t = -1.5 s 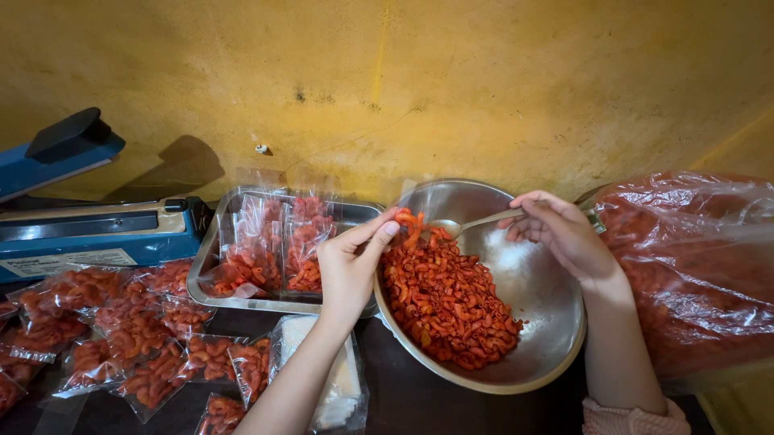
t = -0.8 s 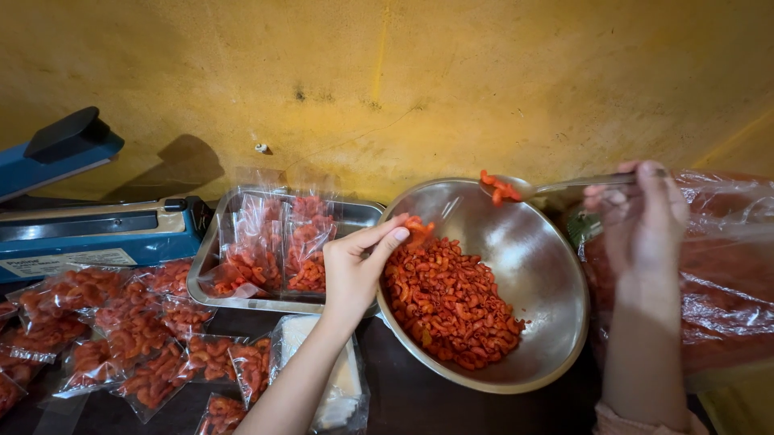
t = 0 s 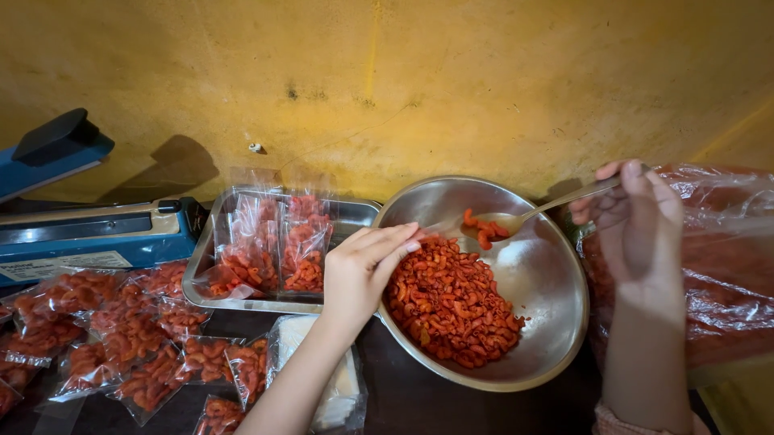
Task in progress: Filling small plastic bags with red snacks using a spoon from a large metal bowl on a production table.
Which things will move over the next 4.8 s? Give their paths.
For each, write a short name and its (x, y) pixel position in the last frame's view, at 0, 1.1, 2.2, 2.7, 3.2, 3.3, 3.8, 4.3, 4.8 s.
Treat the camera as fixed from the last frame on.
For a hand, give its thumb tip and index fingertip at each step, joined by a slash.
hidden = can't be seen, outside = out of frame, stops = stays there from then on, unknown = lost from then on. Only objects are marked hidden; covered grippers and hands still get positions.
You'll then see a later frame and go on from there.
metal spoon: (550, 205) (531, 218) (499, 213) (483, 224) (483, 222) (487, 220) (495, 208) (499, 209) (538, 187)
small clear plastic snack bag: (426, 239) (432, 250) (417, 223) (417, 223) (417, 223) (417, 223) (418, 224) stops
left hand: (414, 249)/(418, 232) (434, 270)/(437, 246) (391, 223)/(397, 210) (391, 221)/(398, 210) (390, 223)/(397, 211) (389, 222)/(396, 210) (390, 222)/(398, 209) (391, 223)/(399, 210) (395, 229)/(402, 215)
right hand: (624, 164)/(603, 179) (590, 191)/(570, 191) (530, 194)/(520, 193) (511, 208)/(499, 209) (531, 196)/(516, 198) (539, 193)/(522, 194) (546, 186)/(531, 186) (551, 185)/(537, 184) (603, 165)/(592, 168)

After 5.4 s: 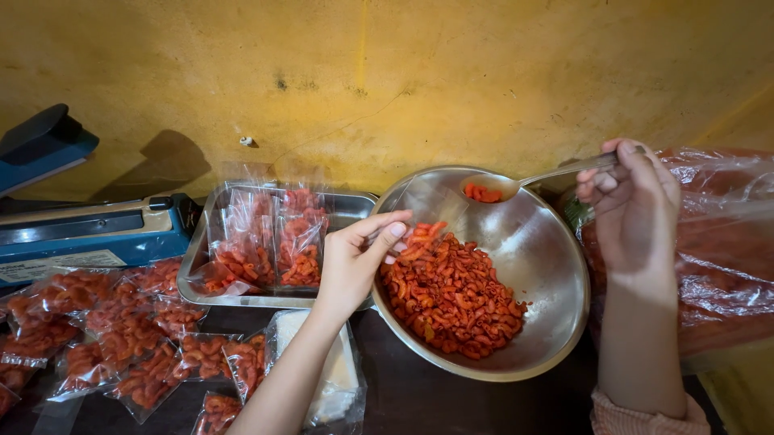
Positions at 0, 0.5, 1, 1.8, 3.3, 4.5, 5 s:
metal spoon: (542, 176) (534, 179) (479, 186) (507, 199) (494, 207) (540, 177) (516, 189)
small clear plastic snack bag: (423, 234) (426, 240) (418, 228) (410, 226) (411, 227) (413, 237) (423, 252)
left hand: (399, 229)/(408, 215) (402, 231)/(411, 217) (414, 243)/(414, 215) (423, 265)/(412, 211) (422, 265)/(412, 209) (431, 270)/(427, 214) (437, 298)/(439, 243)
right hand: (622, 145)/(606, 149) (604, 152)/(592, 156) (553, 186)/(536, 179) (547, 163)/(532, 176) (548, 171)/(528, 180) (617, 147)/(597, 156) (597, 156)/(575, 164)

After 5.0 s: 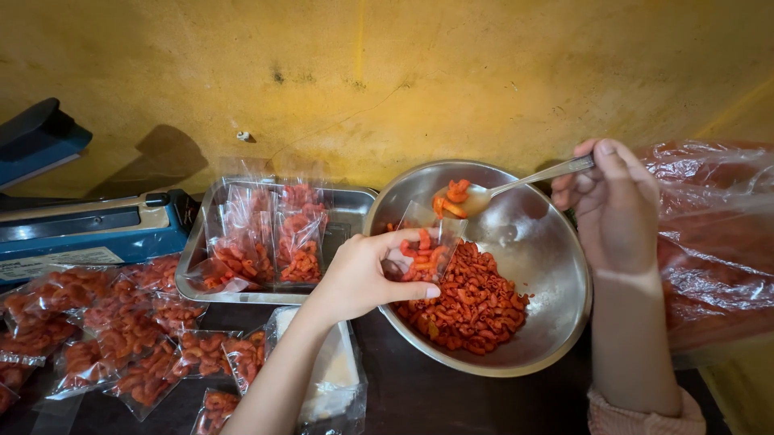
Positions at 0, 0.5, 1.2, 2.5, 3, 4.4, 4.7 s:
metal spoon: (518, 182) (470, 209) (464, 230) (485, 224) (549, 158) (496, 202) (518, 210)
small clear plastic snack bag: (423, 248) (414, 243) (406, 242) (409, 241) (326, 226) (289, 240) (295, 248)
left hand: (438, 294)/(439, 238) (437, 280)/(429, 226) (426, 259)/(426, 207) (426, 258)/(431, 209) (342, 227)/(353, 203) (304, 281)/(298, 235) (306, 287)/(299, 250)
right hand: (600, 149)/(577, 157) (551, 195)/(524, 193) (545, 243)/(511, 237) (575, 239)/(539, 226) (666, 145)/(644, 149) (541, 183)/(522, 191) (547, 181)/(543, 194)

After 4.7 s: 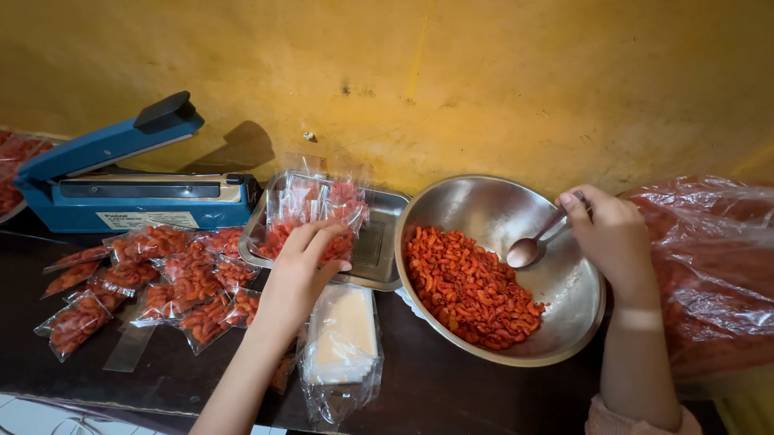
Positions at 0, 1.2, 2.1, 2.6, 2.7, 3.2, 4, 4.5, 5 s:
small clear plastic snack bag: hidden hidden (342, 335) (339, 335) (346, 335) (466, 220) (476, 228) (476, 217) (481, 227)
left hand: (345, 261)/(345, 228) (356, 420)/(354, 404) (328, 365)/(330, 354) (331, 362)/(340, 352) (341, 346)/(345, 336) (433, 213)/(431, 186) (469, 221)/(459, 225) (460, 220)/(459, 216) (473, 235)/(468, 228)
right hand: (568, 197)/(564, 209) (553, 209)/(558, 179) (357, 375)/(378, 366) (355, 362)/(362, 356) (368, 342)/(368, 338) (511, 220)/(508, 223) (491, 238)/(487, 234) (496, 226)/(492, 228) (497, 223)/(490, 224)

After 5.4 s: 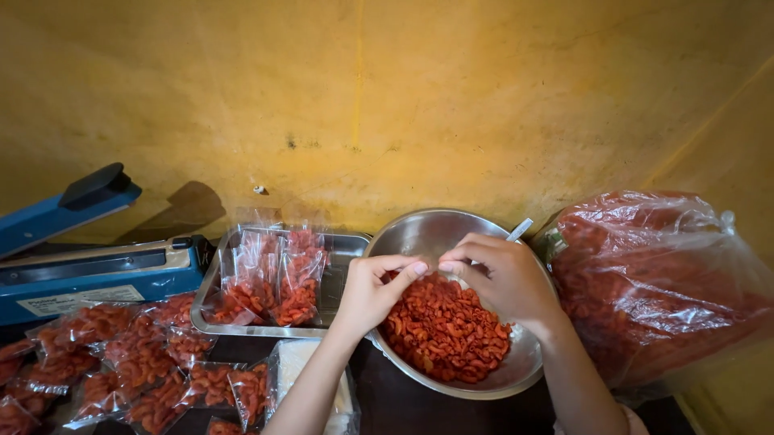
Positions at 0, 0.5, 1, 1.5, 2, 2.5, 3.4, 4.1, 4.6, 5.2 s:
metal spoon: (498, 248) (498, 248) (498, 248) (498, 248) (498, 248) (496, 259) (478, 249) (498, 239) (520, 212) (520, 210)
small clear plastic snack bag: (433, 262) (431, 268) (433, 265) (452, 261) (432, 240) (432, 233) (431, 226) stops
left hand: (425, 265)/(430, 261) (424, 266)/(427, 263) (423, 266)/(426, 261) (455, 270)/(452, 244) (435, 257)/(440, 255) (419, 241)/(427, 241) (418, 240)/(420, 230) (409, 239)/(408, 233) (410, 234)/(410, 233) (413, 236)/(415, 238)
right hand: (445, 259)/(441, 269) (435, 274)/(443, 262) (440, 268)/(444, 269) (454, 278)/(453, 270) (500, 227)/(499, 198) (506, 233)/(511, 218) (509, 214)/(497, 227) (553, 195)/(539, 205) (594, 186)/(579, 195) (594, 185)/(581, 194)

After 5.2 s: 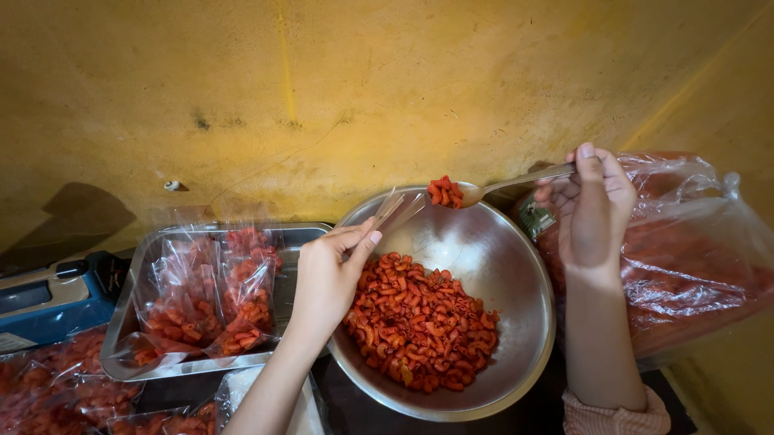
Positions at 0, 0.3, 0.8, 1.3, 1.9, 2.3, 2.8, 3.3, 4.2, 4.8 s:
metal spoon: (503, 185) (503, 185) (506, 186) (490, 197) (474, 211) (468, 218) (498, 201) (485, 219) (453, 226) (460, 223)
small clear plastic snack bag: (395, 214) (397, 214) (398, 217) (402, 226) (408, 240) (410, 242) (398, 249) (384, 235) (380, 233) (377, 231)
left hand: (379, 230)/(381, 231) (379, 233)/(381, 237) (380, 239)/(380, 224) (385, 239)/(389, 236) (402, 259)/(397, 237) (401, 269)/(396, 229) (398, 279)/(405, 239) (395, 266)/(395, 232) (395, 263)/(393, 230) (387, 257)/(384, 220)
right hand: (590, 151)/(573, 161) (590, 149)/(574, 161) (589, 147)/(575, 162) (576, 153)/(562, 163) (514, 176)/(524, 173) (503, 202)/(508, 190) (560, 183)/(564, 186) (497, 184)/(490, 183) (484, 192)/(473, 192) (508, 174)/(494, 177)

